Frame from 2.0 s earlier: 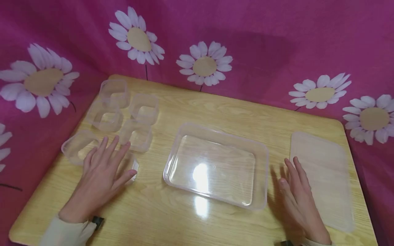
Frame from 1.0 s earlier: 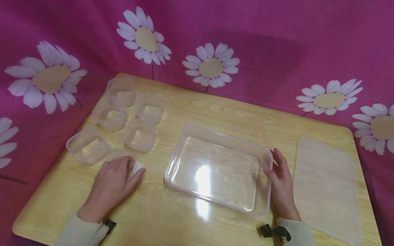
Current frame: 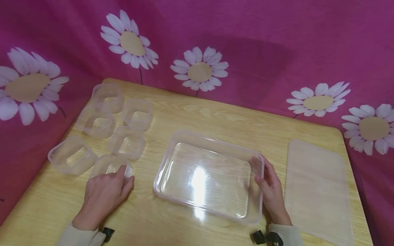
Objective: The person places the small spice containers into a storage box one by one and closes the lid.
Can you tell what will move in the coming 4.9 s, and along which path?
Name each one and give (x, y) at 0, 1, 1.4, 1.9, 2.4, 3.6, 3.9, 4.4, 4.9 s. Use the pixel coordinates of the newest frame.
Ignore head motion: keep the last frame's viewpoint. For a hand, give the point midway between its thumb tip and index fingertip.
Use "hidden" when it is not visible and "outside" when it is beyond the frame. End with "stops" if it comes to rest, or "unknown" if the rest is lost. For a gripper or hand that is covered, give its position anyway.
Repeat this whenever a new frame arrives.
small clear plastic spice container: (111, 172) (111, 173) (111, 172) (113, 170) (117, 166) (166, 159) (184, 165) (206, 174) (223, 182)
left hand: (132, 175) (130, 176) (131, 177) (130, 171) (135, 167) (184, 166) (197, 172) (212, 184) (224, 197)

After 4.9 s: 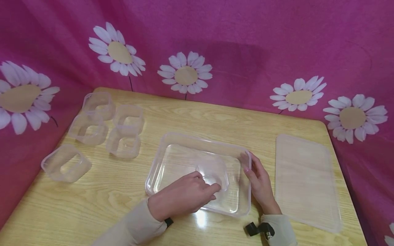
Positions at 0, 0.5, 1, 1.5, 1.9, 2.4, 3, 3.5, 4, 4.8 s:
small clear plastic spice container: (211, 176) (214, 184) (217, 189) (222, 191) (229, 193) (231, 195) stops
left hand: (214, 192) (218, 197) (222, 200) (226, 209) (231, 211) stops

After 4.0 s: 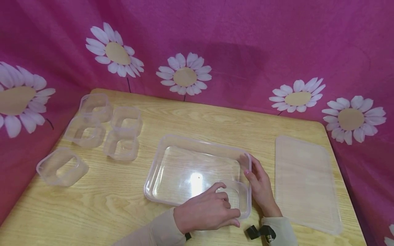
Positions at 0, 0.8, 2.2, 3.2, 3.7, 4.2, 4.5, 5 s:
left hand: (235, 216) (233, 215) (233, 214) (214, 182) (202, 167) (191, 160) (181, 152) (167, 142)

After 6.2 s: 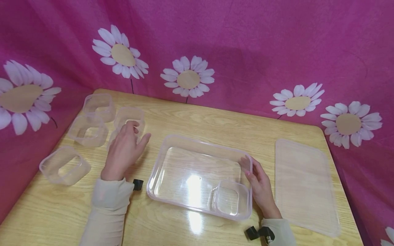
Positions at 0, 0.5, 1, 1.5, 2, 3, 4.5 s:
left hand: (148, 130) (145, 133) (146, 138) (149, 138) (149, 139) (149, 139) (147, 141)

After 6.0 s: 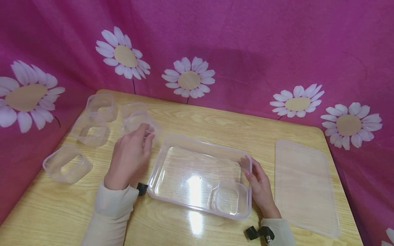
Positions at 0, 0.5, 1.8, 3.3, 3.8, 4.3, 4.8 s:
small clear plastic spice container: (142, 130) (159, 128) (217, 149) (233, 166) (235, 169) stops
left hand: (156, 132) (173, 139) (221, 165) (238, 180) stops

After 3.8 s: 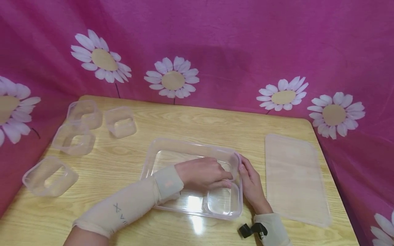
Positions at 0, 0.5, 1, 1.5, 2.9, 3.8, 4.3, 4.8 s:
left hand: (229, 182) (229, 180) (229, 180) (228, 180) (228, 180) (228, 180) (228, 180) (217, 166)

